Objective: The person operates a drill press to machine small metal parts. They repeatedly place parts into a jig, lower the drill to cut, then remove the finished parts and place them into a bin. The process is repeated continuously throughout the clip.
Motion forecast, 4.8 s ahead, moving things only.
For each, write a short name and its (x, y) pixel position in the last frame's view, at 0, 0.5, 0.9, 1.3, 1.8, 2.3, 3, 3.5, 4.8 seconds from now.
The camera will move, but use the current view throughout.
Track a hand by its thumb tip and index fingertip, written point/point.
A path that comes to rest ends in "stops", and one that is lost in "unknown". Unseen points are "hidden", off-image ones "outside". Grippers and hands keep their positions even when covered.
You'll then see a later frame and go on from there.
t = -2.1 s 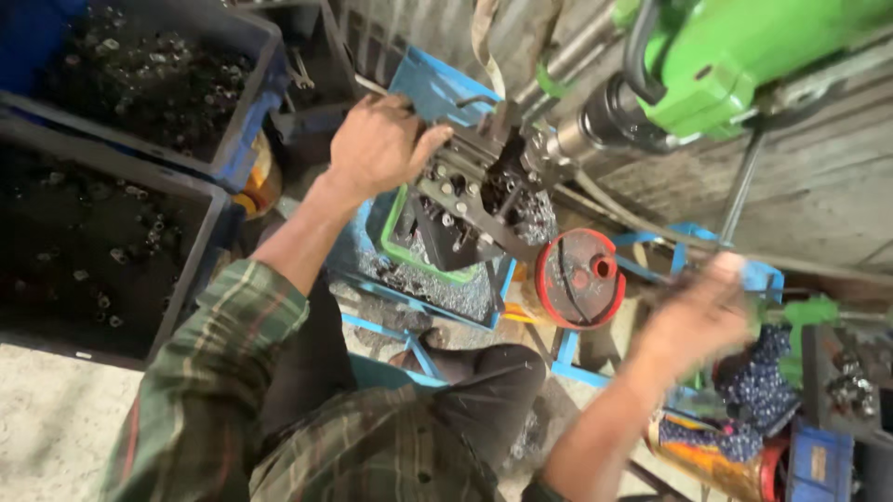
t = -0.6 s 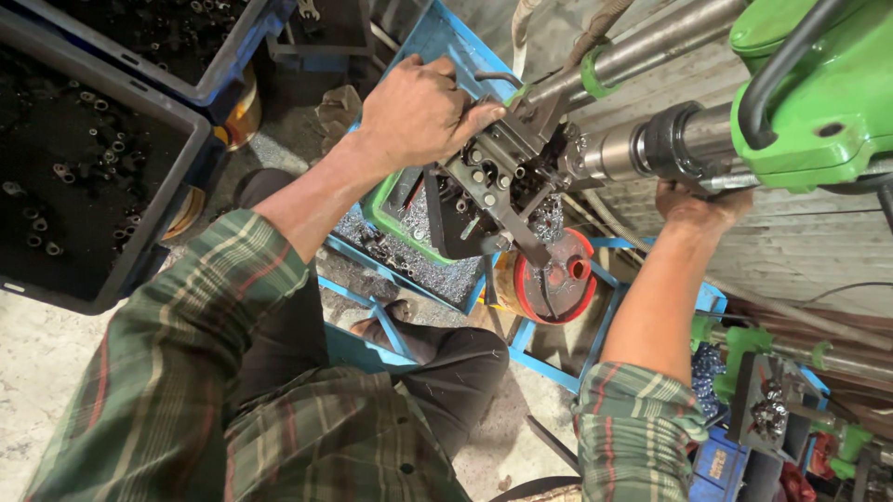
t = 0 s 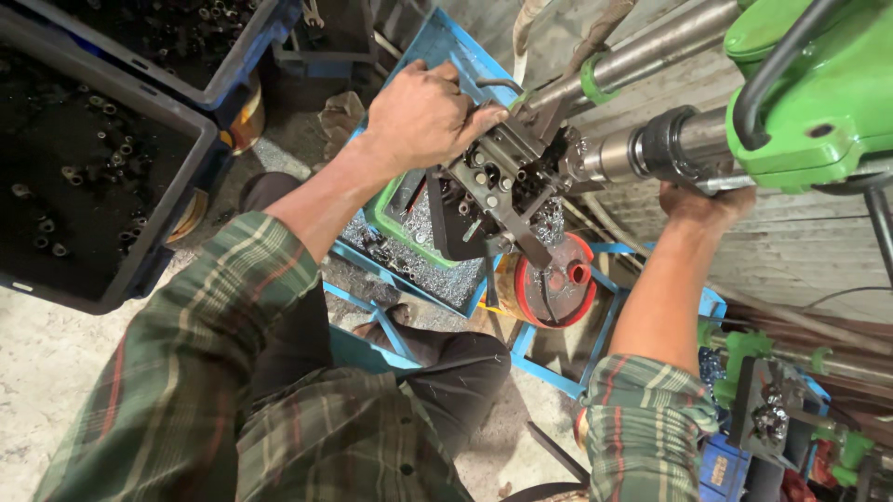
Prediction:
drill press feed handle: (728, 187) (744, 176) (745, 208) (745, 244) stops
steel jig clamp lever: (435, 132) (443, 124) (428, 136) (406, 214) (408, 211) (408, 211) (432, 200) (431, 198) (438, 189)
small dark metal part: hidden hidden hidden (569, 195) (552, 279) (361, 238) hidden hidden hidden
small dark metal part: hidden hidden hidden hidden hidden (575, 243) (609, 273) (568, 263) (583, 191)
left hand: (501, 119)/(445, 127) (515, 99)/(463, 106) (494, 121)/(451, 112) (406, 201)/(420, 205) (471, 281)/(491, 291) (374, 228)/(387, 226) (479, 213)/(471, 178) (477, 216)/(461, 176) (486, 197)/(466, 157)
right hand: (753, 153)/(731, 128) (844, 103)/(825, 61) (707, 183)/(678, 163) (566, 213)/(575, 199) (540, 284)/(544, 268) (566, 268)/(582, 240) (598, 269)/(609, 260) (579, 265)/(568, 251) (568, 211)/(575, 196)

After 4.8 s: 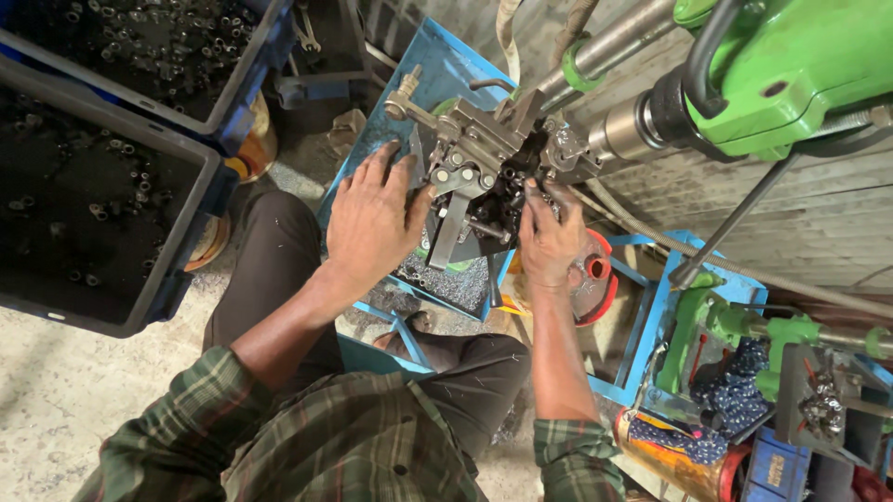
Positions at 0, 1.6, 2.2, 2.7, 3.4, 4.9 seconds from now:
drill press feed handle: (739, 215) hidden (744, 168) (728, 164) (724, 151) (737, 214)
steel jig clamp lever: (405, 192) (399, 138) (390, 135) (387, 128) (384, 124) (377, 206)
left hand: (429, 193)/(407, 155) (454, 125)/(403, 133) (436, 117)/(391, 124) (430, 106)/(385, 114) (430, 101)/(382, 114) (373, 173)/(358, 150)

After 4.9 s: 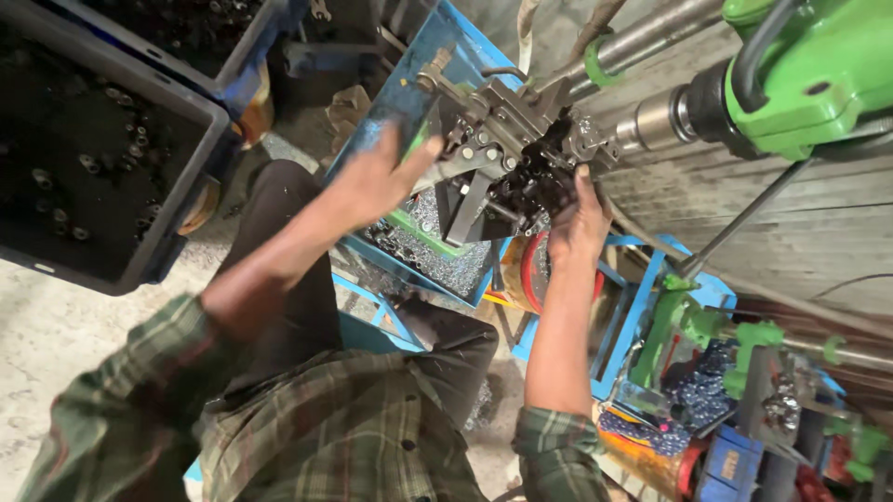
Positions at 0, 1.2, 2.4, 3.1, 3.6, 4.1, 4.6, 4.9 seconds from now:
drill press feed handle: (746, 213) (746, 213) (746, 213) (746, 213) (759, 201) (751, 169) (750, 164) (743, 162)
steel jig clamp lever: (416, 179) (435, 194) (464, 147) (454, 119) (429, 110) (420, 103) stops
small dark metal part: hidden (559, 239) (592, 163) hidden hidden hidden hidden hidden
left hand: (425, 143)/(403, 119) (398, 197)/(407, 199) (503, 134)/(487, 60) (516, 115)/(467, 108) (497, 95)/(450, 93) (488, 89)/(436, 89) (482, 84)/(430, 85) (481, 81)/(431, 85)
right hand: (582, 173)/(583, 164) (543, 243)/(562, 244) (589, 178)/(603, 166) unknown

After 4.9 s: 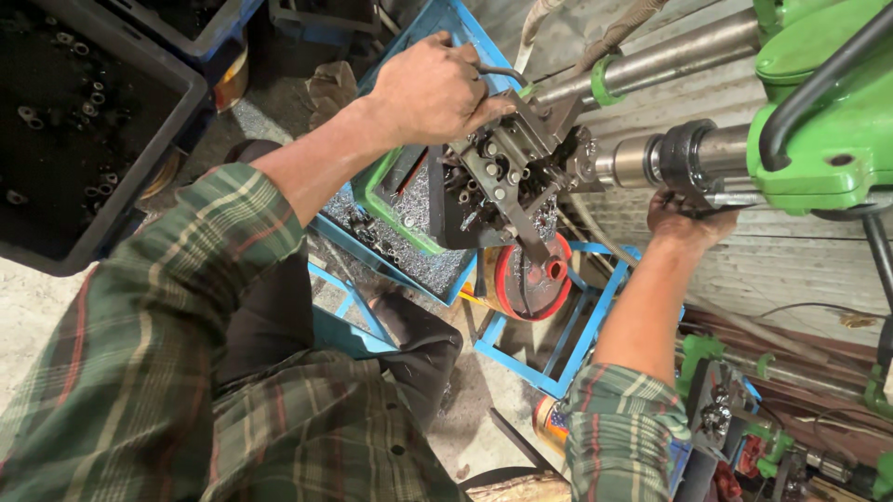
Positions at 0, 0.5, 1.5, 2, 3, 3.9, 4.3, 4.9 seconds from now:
drill press feed handle: (726, 209) (729, 201) (729, 195) (732, 259) (732, 259) (732, 259) (732, 259) (739, 242)
steel jig clamp lever: (437, 119) (440, 116) (445, 116) (429, 208) (434, 220) (455, 180) (479, 148) (479, 146)
small dark metal part: hidden hidden hidden hidden (553, 245) (600, 205) hidden hidden
left hand: (509, 116)/(453, 109) (510, 109)/(458, 105) (516, 105)/(466, 102) (423, 180)/(433, 185) (349, 132)/(347, 123) (523, 169)/(506, 103) (574, 149)/(525, 139) (565, 152)/(510, 145)
right hand: (745, 186)/(722, 172) (748, 177)/(728, 156) (757, 160)/(737, 134) (579, 208)/(599, 191) (544, 251)/(553, 255) (598, 218)/(606, 206) (662, 288)/(645, 289) unknown

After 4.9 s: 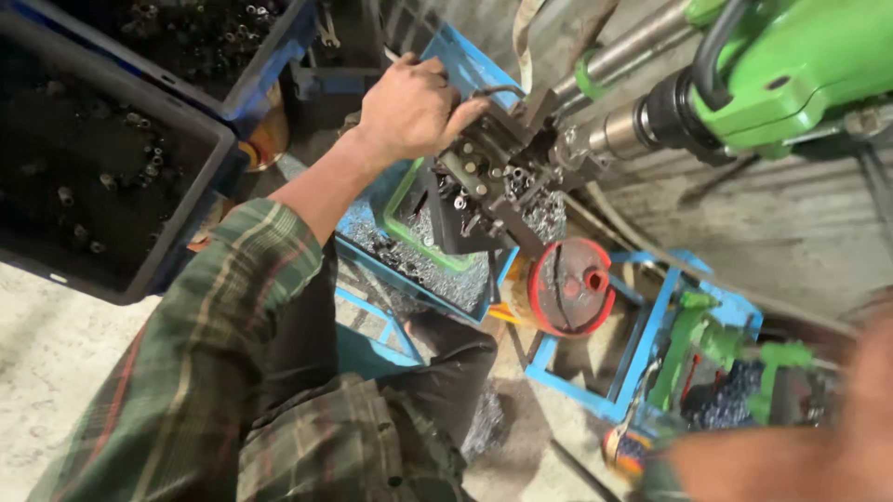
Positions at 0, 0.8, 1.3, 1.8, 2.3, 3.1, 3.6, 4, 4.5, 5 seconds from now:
drill press feed handle: (733, 196) (738, 168) (738, 160) (736, 154) (725, 148) (731, 217) stops
steel jig clamp lever: (421, 128) (397, 115) (399, 112) (399, 109) (408, 107) (385, 186) (378, 195) stops
small dark metal part: hidden hidden hidden hidden hidden (546, 162) (429, 314) (304, 211) hidden hidden
small dark metal part: hidden hidden hidden hidden hidden hidden hidden (545, 215) (548, 228) (531, 253)
left hand: (482, 110)/(435, 116) (443, 82)/(407, 92) (444, 75)/(407, 87) (445, 72)/(402, 87) (454, 69)/(410, 82) (393, 173)/(368, 138) (425, 272)/(450, 303) (331, 229)/(321, 216) (441, 255)/(444, 221) (497, 269)/(491, 259)

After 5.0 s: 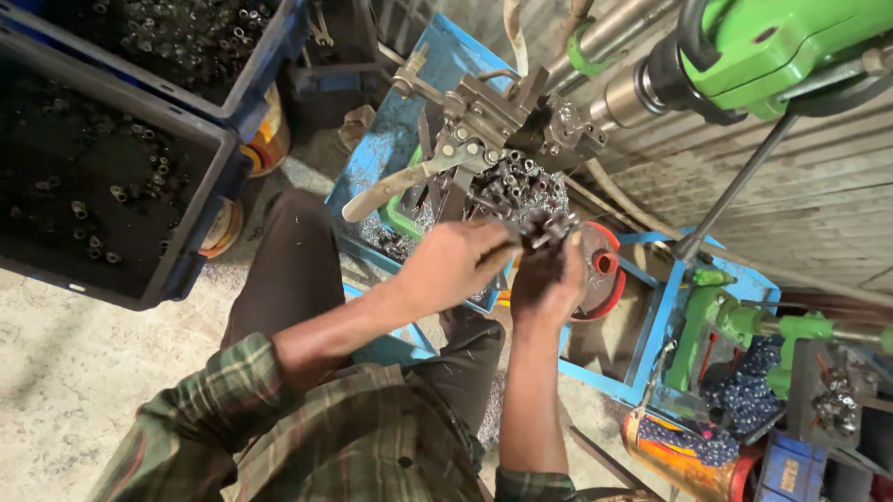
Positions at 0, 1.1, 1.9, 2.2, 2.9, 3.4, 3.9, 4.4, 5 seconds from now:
drill press feed handle: (737, 181) (737, 181) (737, 181) (741, 177) (777, 163) (745, 133) (747, 129) (739, 124) (736, 121)
steel jig clamp lever: (391, 187) (411, 158) (411, 159) (418, 118) (412, 109) (409, 111) (414, 110) stops
small dark metal part: (541, 230) (549, 169) (551, 151) hidden hidden hidden hidden hidden hidden
left hand: (510, 247)/(503, 238) (456, 136)/(421, 82) (452, 131)/(421, 81) (471, 99)/(435, 82) (458, 78)/(425, 77) (455, 76)/(423, 76) (456, 72)/(414, 85) (462, 71)/(420, 85) (462, 66)/(424, 79)
right hand: (575, 243)/(558, 226) (552, 172)/(565, 165) (556, 162)/(572, 147) (681, 223)/(683, 227) (767, 218)/(707, 229) (727, 122)/(699, 120) (743, 105)/(707, 110) (752, 94)/(719, 91) (752, 80)/(722, 71)

